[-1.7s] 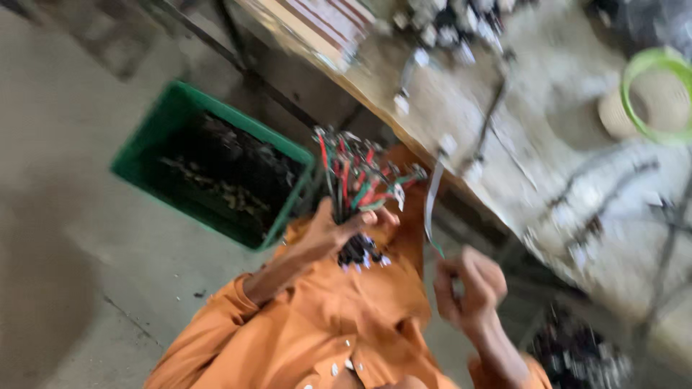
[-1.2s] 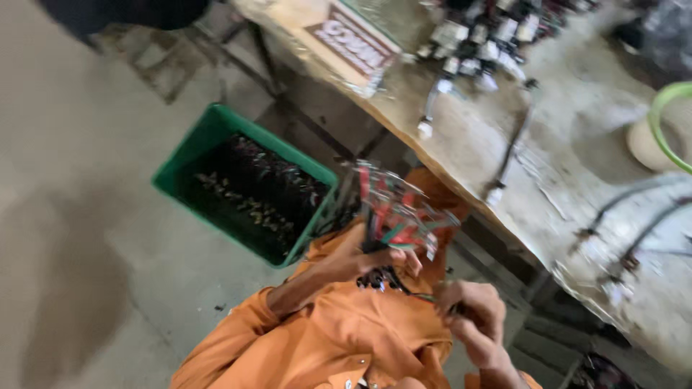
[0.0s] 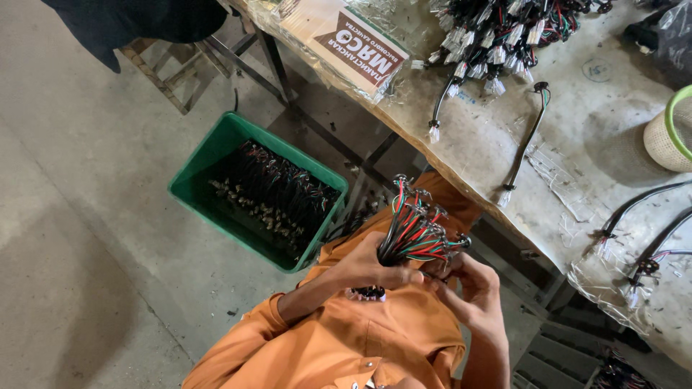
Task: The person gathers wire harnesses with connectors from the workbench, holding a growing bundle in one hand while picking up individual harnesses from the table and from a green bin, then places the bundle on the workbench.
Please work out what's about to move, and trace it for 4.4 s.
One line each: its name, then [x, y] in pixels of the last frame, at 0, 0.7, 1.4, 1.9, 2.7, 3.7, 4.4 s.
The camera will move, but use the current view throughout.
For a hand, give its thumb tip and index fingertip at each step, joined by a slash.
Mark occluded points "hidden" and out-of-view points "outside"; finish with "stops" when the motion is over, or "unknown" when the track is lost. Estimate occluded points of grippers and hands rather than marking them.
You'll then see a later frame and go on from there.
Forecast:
bundle of wire harnesses: [402, 244] [401, 244] [397, 239] [396, 239] [402, 242] [397, 243] [390, 236]
left hand: [415, 278]/[416, 262] [410, 272]/[415, 263] [410, 266]/[416, 253] [411, 267]/[416, 253] [415, 270]/[423, 254] [412, 271]/[416, 259] [410, 262]/[412, 250]
right hand: [436, 285]/[443, 279] [432, 281]/[439, 272] [425, 276]/[425, 261] [425, 267]/[423, 258] [426, 265]/[422, 257] [421, 266]/[422, 258] [414, 265]/[417, 254]

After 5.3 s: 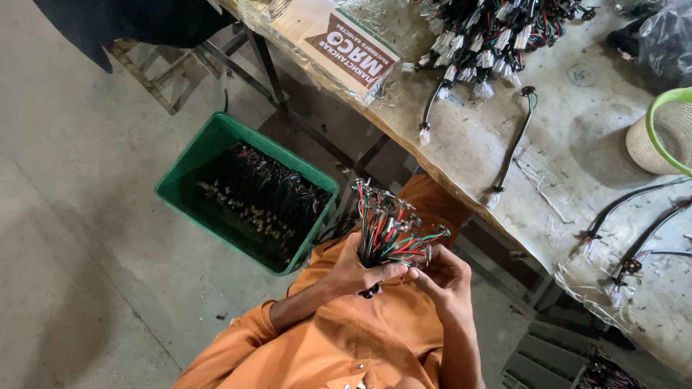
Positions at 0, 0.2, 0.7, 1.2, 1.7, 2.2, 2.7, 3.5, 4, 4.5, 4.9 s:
left hand: [403, 269]/[406, 247] [404, 262]/[407, 237] [399, 265]/[398, 253] [394, 262]/[391, 243] [400, 268]/[400, 242] [396, 266]/[401, 239] [395, 270]/[398, 246] [401, 272]/[402, 250] [400, 261]/[402, 240] [405, 270]/[407, 235] [407, 280]/[413, 265]
right hand: [412, 271]/[417, 263] [412, 267]/[418, 260] [410, 268]/[418, 260] [406, 267]/[413, 258] [410, 269]/[414, 255] [409, 271]/[409, 256] [403, 272]/[408, 261] [403, 277]/[411, 262] [409, 270]/[415, 256] [416, 270]/[425, 261] [429, 274]/[445, 274]

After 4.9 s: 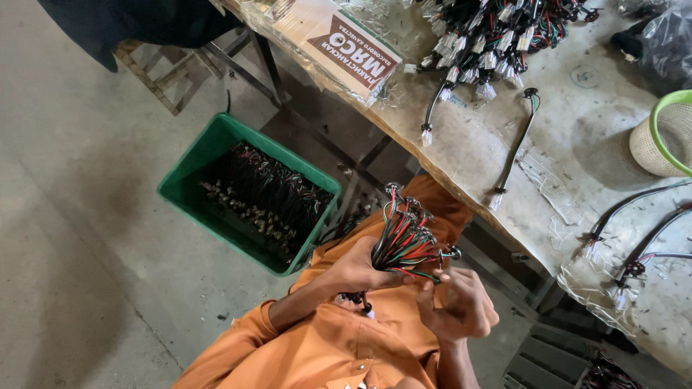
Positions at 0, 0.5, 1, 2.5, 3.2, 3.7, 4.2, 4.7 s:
bundle of wire harnesses: [394, 249] [403, 274] [390, 247] [353, 218] [387, 247] [395, 256] [398, 253] [389, 249]
black wire harness with white connector: [518, 148] [518, 148] [518, 148] [366, 235] [427, 262] [423, 267] [419, 273] hidden
left hand: [409, 281]/[415, 266] [418, 303]/[429, 278] [405, 272]/[409, 256] [376, 229]/[371, 232] [403, 284]/[400, 272] [408, 289]/[415, 265] [401, 280]/[409, 255] [399, 275]/[405, 243]
right hand: [431, 275]/[447, 276] [447, 264]/[457, 262] [456, 259]/[480, 235] [366, 312]/[362, 300] [470, 279]/[475, 269] [445, 300]/[450, 291] [447, 283]/[459, 283] [414, 275]/[433, 250]

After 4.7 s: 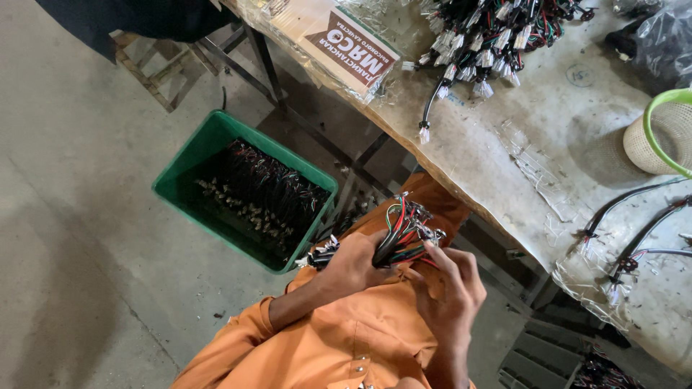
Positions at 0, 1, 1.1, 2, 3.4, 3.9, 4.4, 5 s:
bundle of wire harnesses: [387, 246] [387, 249] [387, 252] [363, 232] [346, 229] [328, 215] [333, 202] [344, 222]
left hand: [397, 272]/[402, 240] [404, 272]/[407, 259] [402, 272]/[405, 258] [384, 246]/[372, 245] [369, 243]/[361, 245] [351, 218]/[345, 222] [358, 206]/[349, 215] [367, 233]/[357, 241]
right hand: [412, 272]/[431, 247] [438, 270]/[476, 255] [432, 288]/[467, 269] [344, 384]/[378, 354] [492, 104]/[523, 76] unknown

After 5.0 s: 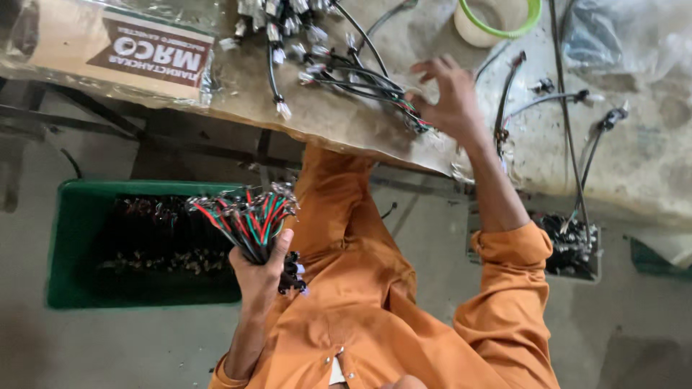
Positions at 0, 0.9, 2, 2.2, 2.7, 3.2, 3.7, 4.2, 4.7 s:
bundle of wire harnesses: [257, 236] [246, 238] [250, 234] [250, 231] [247, 243] [225, 257] [241, 240] [265, 229] [263, 231]
black wire harness with white connector: [362, 73] [362, 73] [393, 68] [391, 68] [376, 174] [267, 261] [283, 241] [295, 227] [295, 231]
black wire harness with white connector: hidden [367, 65] [396, 48] [394, 61] [400, 64] stops
left hand: [286, 232]/[280, 245] [278, 230]/[272, 247] [280, 227]/[275, 240] [279, 227]/[274, 239] [276, 246]/[271, 233] [258, 265]/[254, 271] [272, 246]/[264, 240] [290, 235]/[295, 236] [291, 237]/[289, 233]
right hand: [411, 99]/[417, 73] [426, 103]/[433, 79] [452, 60]/[461, 50] [452, 65]/[451, 54] [397, 207]/[397, 196] [314, 358]/[306, 346] [298, 258]/[291, 225] [329, 201]/[325, 172] [329, 206]/[320, 197]

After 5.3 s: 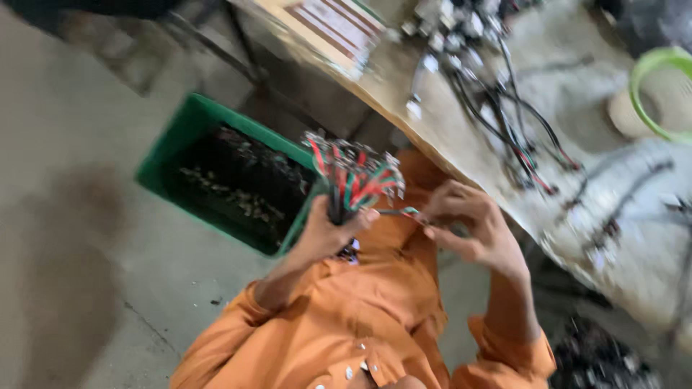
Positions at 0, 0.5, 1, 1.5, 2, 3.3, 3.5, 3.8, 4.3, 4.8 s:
bundle of wire harnesses: [346, 197] [370, 215] [371, 224] [376, 239] [369, 231] [333, 208] [325, 211] [367, 223] [357, 215] [341, 204]
black wire harness with white connector: [381, 213] [400, 231] hidden hidden hidden hidden hidden hidden hidden hidden
black wire harness with white connector: [489, 128] [489, 128] [489, 128] [489, 128] [489, 128] [592, 227] [457, 277] [410, 237] [399, 240] hidden
left hand: [371, 215]/[365, 211] [386, 235]/[387, 214] [385, 250]/[391, 230] [385, 266]/[384, 253] [379, 255]/[382, 246] [357, 214]/[358, 216] [350, 225]/[350, 211] [380, 255]/[383, 232] [366, 238]/[364, 230] [363, 216]/[362, 218]
right hand: [428, 231]/[423, 218] [448, 231]/[453, 222] [429, 254]/[438, 243] [434, 277]/[438, 271] [444, 263]/[455, 247] [660, 326]/[664, 303] [556, 305]/[538, 288] [450, 235]/[454, 231] [447, 255]/[436, 255] [546, 176]/[548, 172]

